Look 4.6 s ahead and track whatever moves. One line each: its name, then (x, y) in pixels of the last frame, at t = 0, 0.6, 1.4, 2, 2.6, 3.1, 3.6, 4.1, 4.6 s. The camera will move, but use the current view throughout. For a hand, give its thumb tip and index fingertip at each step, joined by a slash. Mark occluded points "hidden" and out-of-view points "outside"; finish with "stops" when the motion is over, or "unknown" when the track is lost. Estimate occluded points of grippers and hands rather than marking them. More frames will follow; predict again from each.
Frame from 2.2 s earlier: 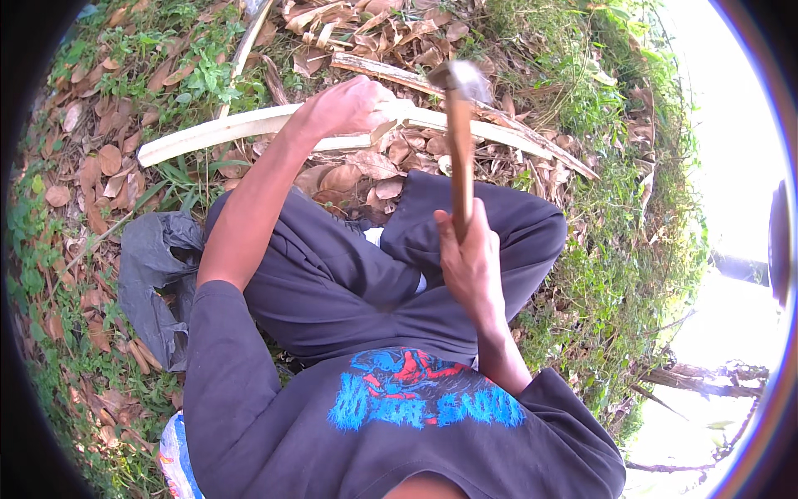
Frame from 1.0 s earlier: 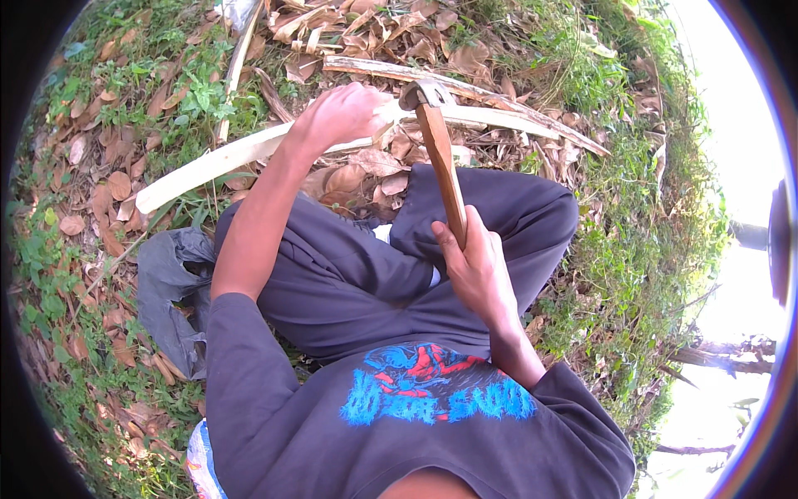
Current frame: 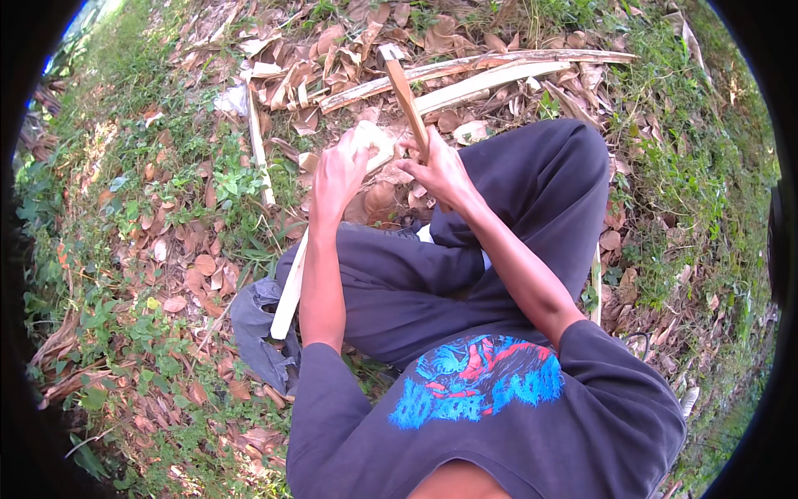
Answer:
claw hammer with wooden handle: (407, 102) (387, 94) (388, 95) (390, 94) (446, 99) (427, 114) (429, 143) (429, 137) (443, 106)
pale wooden frame with short crosspieces: (312, 225) (305, 206) (306, 212) (307, 217) (313, 220) (316, 223) (321, 220) stops
left hand: (361, 145)/(357, 132) (344, 141)/(338, 124) (360, 144)/(350, 128) (360, 143)/(357, 133) (371, 140)/(360, 125) (375, 139)/(365, 133) (385, 143)/(371, 132) (382, 137)/(375, 124) (379, 140)/(373, 127)
right hand: (398, 163)/(417, 142) (368, 149)/(389, 131) (371, 147)/(391, 130) (372, 146)/(394, 129) (454, 154)/(472, 154) (444, 179)/(468, 178) (450, 201)/(472, 200) (443, 194)/(465, 194) (450, 183)/(471, 189)

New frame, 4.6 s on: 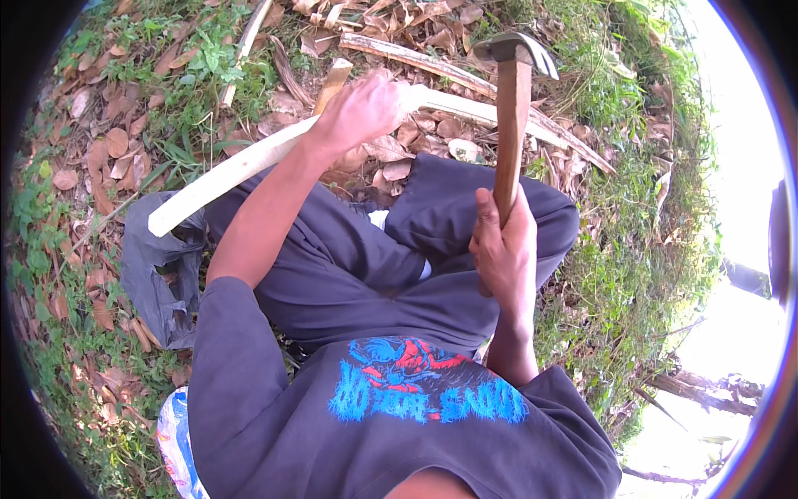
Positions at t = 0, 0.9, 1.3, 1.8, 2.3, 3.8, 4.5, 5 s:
claw hammer with wooden handle: (511, 131) (507, 130) (468, 146) (477, 147) (495, 139) (457, 162) (549, 194) (523, 196)
pale wooden frame with short crosspieces: (282, 143) (284, 145) (290, 141) (288, 141) (290, 141) hidden (337, 104) (299, 120)
left hand: (397, 106)/(398, 91) (393, 111)/(400, 94) (400, 114)/(406, 97) (398, 115)/(403, 98) (396, 114)/(406, 94) (402, 117)/(393, 97) (258, 177)/(287, 54) (315, 126)/(298, 118)
right hand: (473, 197)/(482, 211) (468, 196)/(480, 206) (458, 203)/(475, 210) (450, 211)/(467, 217) (457, 213)/(474, 220) (449, 217)/(462, 231) (525, 230)/(520, 244) (505, 235)/(501, 251)

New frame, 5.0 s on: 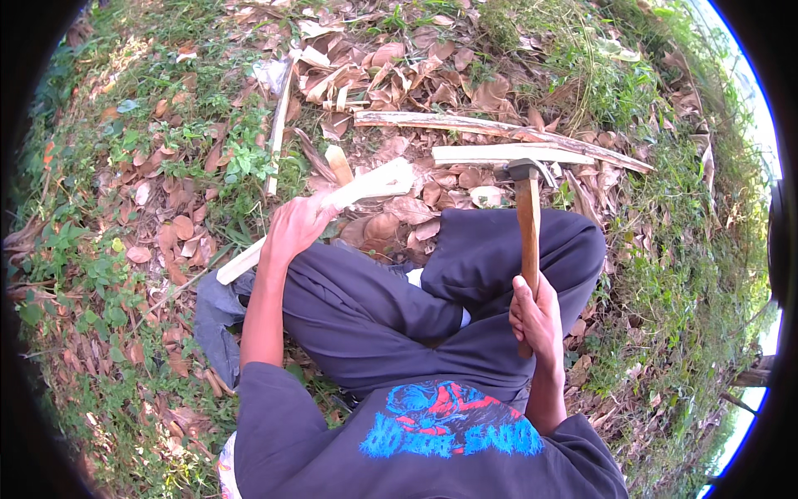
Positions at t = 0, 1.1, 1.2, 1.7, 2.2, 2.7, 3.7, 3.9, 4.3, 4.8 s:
claw hammer with wooden handle: (530, 231) (459, 159) (458, 160) (451, 186) (469, 176) (477, 130) (476, 188) (470, 197) (468, 184) (467, 186)
pale wooden frame with short crosspieces: (324, 205) (319, 227) (320, 228) (324, 231) stops
left hand: (337, 208)/(325, 203) (358, 206)/(340, 200) (359, 206)/(341, 201) (366, 209)/(349, 200) (359, 208)/(343, 196) (359, 207)/(342, 199) (359, 206)/(342, 198) (363, 206)/(344, 204) (365, 209)/(345, 202) (368, 211)/(347, 203)
right hand: (518, 274)/(519, 290) (470, 241)/(468, 222) (469, 241)/(469, 226) (455, 235)/(473, 238) (472, 246)/(493, 259) (470, 212)/(488, 224) (473, 242)/(475, 242) (464, 236)/(469, 236) (456, 209)/(460, 205) (458, 192)/(475, 203)

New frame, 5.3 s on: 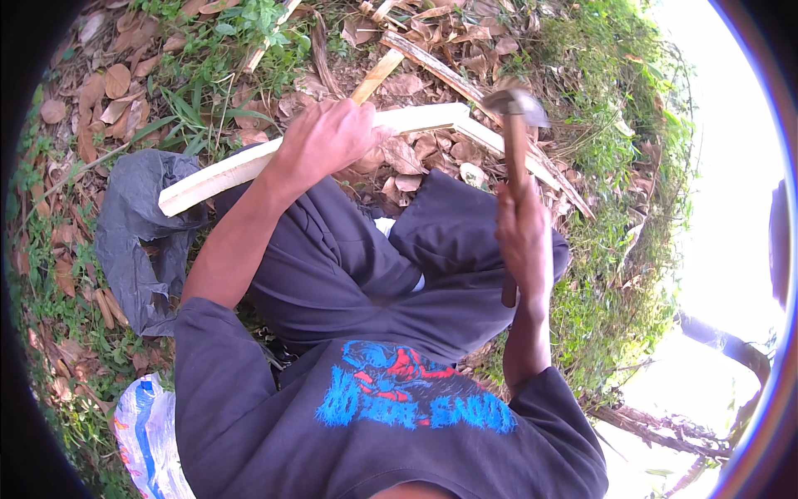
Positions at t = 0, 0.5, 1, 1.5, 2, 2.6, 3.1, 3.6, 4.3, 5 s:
claw hammer with wooden handle: (517, 177) (504, 183) (561, 169) (549, 172) (549, 157) (484, 202) (524, 174) (536, 175) (527, 186) (427, 121)
pale wooden frame with short crosspieces: (309, 143) (312, 142) (306, 140) (310, 141) (307, 139) (306, 137) (304, 142) (310, 138) (313, 131) (333, 110)
left hand: (380, 135)/(363, 110) (376, 136)/(359, 116) (372, 137)/(353, 120) (376, 131)/(349, 119) (377, 133)/(354, 118) (377, 130)/(353, 115) (377, 137)/(354, 121) (379, 136)/(353, 119) (379, 126)/(343, 119) (363, 121)/(351, 105)
right hand: (502, 193)/(509, 199) (501, 184)/(507, 197) (538, 169)/(534, 187) (522, 176)/(521, 189) (524, 163)/(526, 172) (477, 195)/(487, 205) (512, 176)/(515, 189) (510, 185)/(511, 195) (505, 188)/(509, 201) (410, 123)/(424, 118)

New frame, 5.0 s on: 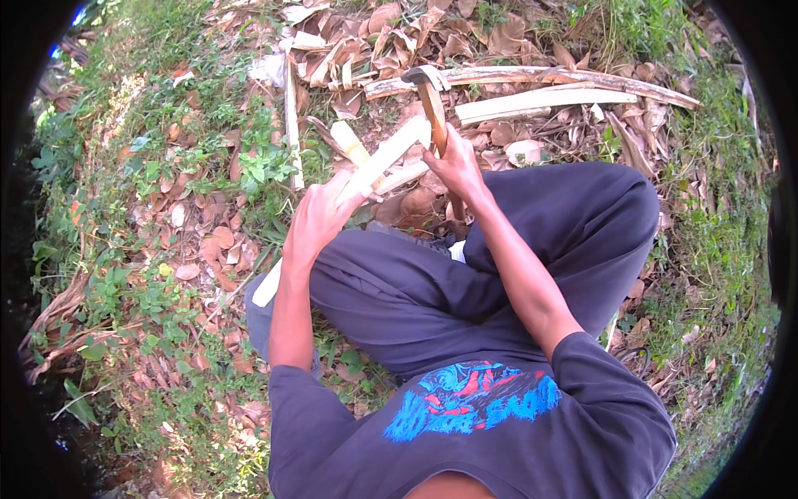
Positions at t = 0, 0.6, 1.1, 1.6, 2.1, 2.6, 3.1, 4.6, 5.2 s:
claw hammer with wooden handle: (440, 137) (437, 136) (438, 132) (438, 135) (447, 136) (454, 134) (450, 135) (491, 193) (491, 167)
pale wooden frame with short crosspieces: (347, 193) (337, 183) (329, 179) (334, 187) (330, 174) (336, 170) (334, 169) (329, 158) (331, 151)
left hand: (362, 193)/(352, 184) (352, 185)/(345, 168) (350, 182)/(339, 154) (353, 201)/(351, 177) (377, 202)/(345, 191) (387, 183)/(388, 171) (384, 195)/(379, 180) (305, 160)/(301, 149) (306, 155)/(300, 146)
right hand: (425, 151)/(438, 136) (429, 156)/(428, 127) (432, 151)/(426, 124) (427, 156)/(426, 125) (429, 154)/(436, 133) (438, 147)/(441, 128) (436, 149)/(440, 129) (481, 170)/(489, 182) (365, 174)/(367, 153)

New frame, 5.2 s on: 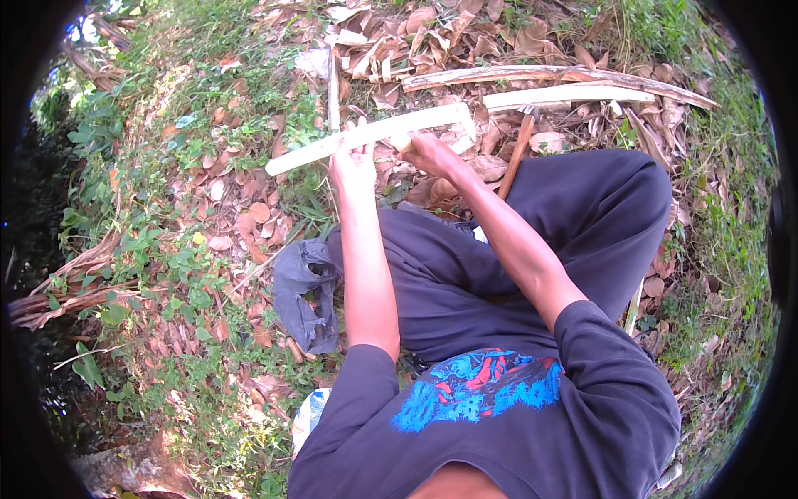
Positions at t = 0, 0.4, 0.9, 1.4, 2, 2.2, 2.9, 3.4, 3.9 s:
pale wooden frame with short crosspieces: (370, 133) (371, 141) (373, 145) (374, 149) (377, 150) (375, 150) (377, 148) (379, 151) (370, 152)
left hand: (347, 135)/(342, 129) (346, 145)/(334, 140) (347, 151)/(337, 143) (350, 152)/(334, 148) (365, 163)/(366, 166) (375, 151)/(365, 132) (384, 152)/(380, 135) (392, 152)/(386, 141) (409, 141)/(397, 131)
right hand: (400, 156)/(403, 138) (399, 154)/(397, 143) (398, 154)/(401, 146) (410, 151)/(417, 138) (409, 130)/(409, 132) (409, 128)/(408, 133) (412, 131)/(405, 136) (420, 156)/(412, 146) (477, 167)/(485, 170)

